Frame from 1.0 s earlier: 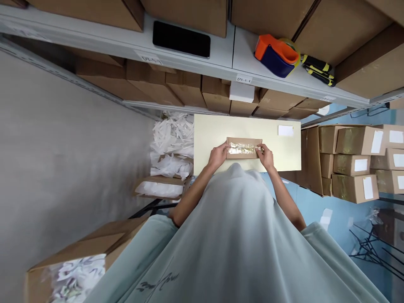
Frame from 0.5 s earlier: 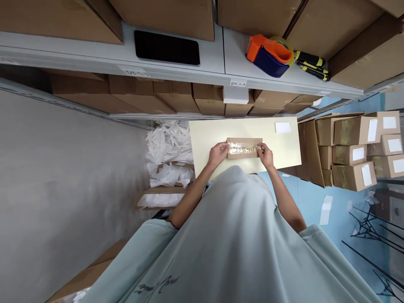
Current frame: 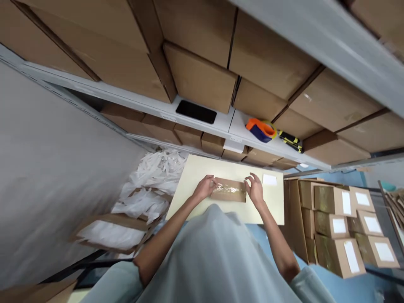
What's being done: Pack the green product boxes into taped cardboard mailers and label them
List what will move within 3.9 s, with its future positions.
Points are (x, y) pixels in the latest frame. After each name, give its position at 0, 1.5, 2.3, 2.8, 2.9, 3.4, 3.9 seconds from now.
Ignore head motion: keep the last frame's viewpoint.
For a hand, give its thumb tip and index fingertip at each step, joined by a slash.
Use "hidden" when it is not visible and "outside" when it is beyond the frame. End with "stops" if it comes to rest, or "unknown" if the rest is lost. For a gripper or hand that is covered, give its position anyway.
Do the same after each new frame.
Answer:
orange and blue tape dispenser: (261, 130) (223, 199) (233, 206) (241, 211) (241, 210) (232, 189) (225, 188)
left hand: (218, 183)/(218, 182) (210, 207)/(207, 193) (211, 230)/(217, 230) (213, 233)/(220, 230) (210, 219)/(215, 218) (212, 185)/(212, 185) (211, 185)/(210, 187)
right hand: (249, 173)/(248, 172) (216, 214)/(216, 203) (232, 226)/(233, 220) (241, 227)/(241, 224) (244, 227)/(246, 223) (232, 196)/(238, 196) (224, 195)/(234, 195)

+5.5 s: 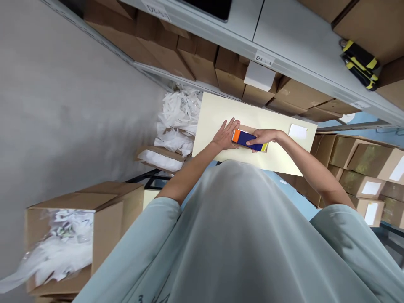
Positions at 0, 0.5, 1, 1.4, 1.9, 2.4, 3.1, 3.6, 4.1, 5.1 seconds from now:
small brown cardboard mailer: (246, 136) (254, 140) (254, 138) (253, 138) (256, 139) (261, 145) (258, 140) (254, 137) (252, 138) (244, 137)
orange and blue tape dispenser: (250, 141) (287, 149) (300, 152) (286, 149) (286, 149) (324, 56) (310, 43) stops
left hand: (241, 147)/(240, 122) (244, 148)/(240, 123) (246, 148)/(241, 123) (245, 147)/(238, 123) (249, 147)/(241, 123) (305, 106)/(326, 72) (244, 131)/(242, 116) (243, 136)/(236, 129) unknown
right hand: (242, 149)/(250, 146) (287, 157)/(290, 158) (296, 159)/(300, 160) (283, 154)/(285, 156) (280, 153)/(280, 153) (321, 77)/(324, 65) (302, 90)/(315, 67) (259, 140)/(272, 135) (268, 140)/(270, 137) (255, 157)/(252, 152)

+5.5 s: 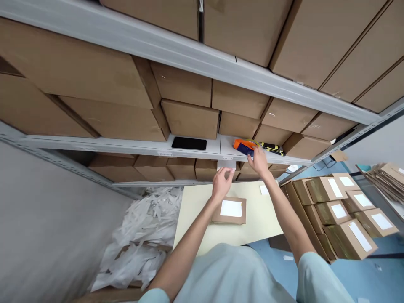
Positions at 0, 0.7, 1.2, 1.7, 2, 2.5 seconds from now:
orange and blue tape dispenser: (245, 147) (243, 150) (259, 215) (262, 230) (267, 229) (271, 225)
left hand: (232, 170)/(233, 174) (250, 196)/(251, 196) (262, 230)/(260, 229) (261, 229)/(254, 224) (267, 229)/(262, 225) (269, 229)/(265, 228)
right hand: (249, 155)/(251, 148) (246, 163)/(246, 156) (262, 224)/(256, 222) (267, 239)/(262, 234) (273, 242)/(267, 233) (279, 237)/(272, 230)

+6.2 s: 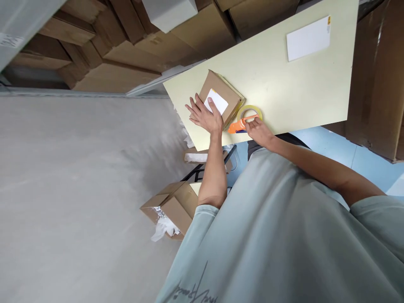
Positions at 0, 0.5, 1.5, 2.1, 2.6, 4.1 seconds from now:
small brown cardboard mailer: (219, 101) (219, 102) (214, 114) (217, 116) (217, 115) (209, 119)
orange and blue tape dispenser: (246, 121) (290, 93) (255, 118) (280, 90) (265, 95) hidden
left hand: (214, 95)/(203, 89) (213, 94)/(201, 88) (238, 116)/(237, 105) (243, 126)/(240, 113) (240, 124)/(243, 111) (223, 106)/(220, 88)
right hand: (250, 129)/(245, 129) (287, 104)/(288, 102) (258, 125)/(255, 122) (284, 90)/(279, 101) (251, 112)/(252, 102) unknown

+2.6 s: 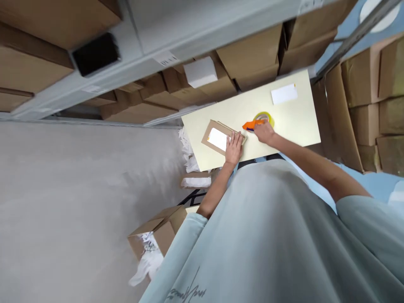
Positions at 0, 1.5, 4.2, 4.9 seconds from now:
small brown cardboard mailer: (222, 139) (215, 140) (239, 117) (246, 117)
orange and blue tape dispenser: (259, 124) outside hidden hidden
left hand: (240, 145)/(243, 135) (229, 130)/(227, 119) (229, 132)/(227, 132) (236, 129)/(229, 123)
right hand: (249, 135)/(249, 129) (179, 21)/outside (255, 122)/(257, 118) (264, 131)/(263, 114)

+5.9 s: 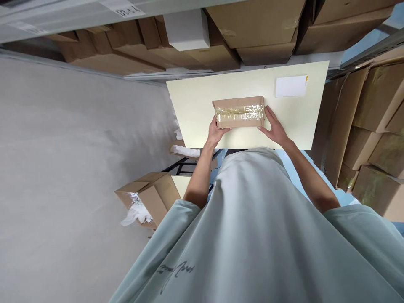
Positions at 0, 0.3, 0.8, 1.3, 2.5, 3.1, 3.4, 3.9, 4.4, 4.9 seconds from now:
white label with yellow corner mark: (291, 86) (291, 86) (291, 86) (291, 86) (295, 85) (315, 82) (317, 83) (316, 88) (332, 103) (267, 114)
left hand: (236, 125)/(225, 114) (229, 120)/(225, 117) (241, 106)/(229, 93) unknown
right hand: (255, 129)/(261, 106) (255, 114)/(257, 106) (270, 102)/(267, 106) (296, 92)/(299, 88) (299, 82)/(299, 84) (326, 76)/(321, 81) (331, 79)/(324, 84) (332, 85)/(322, 94) (339, 110)/(327, 112) (263, 137)/(262, 124)

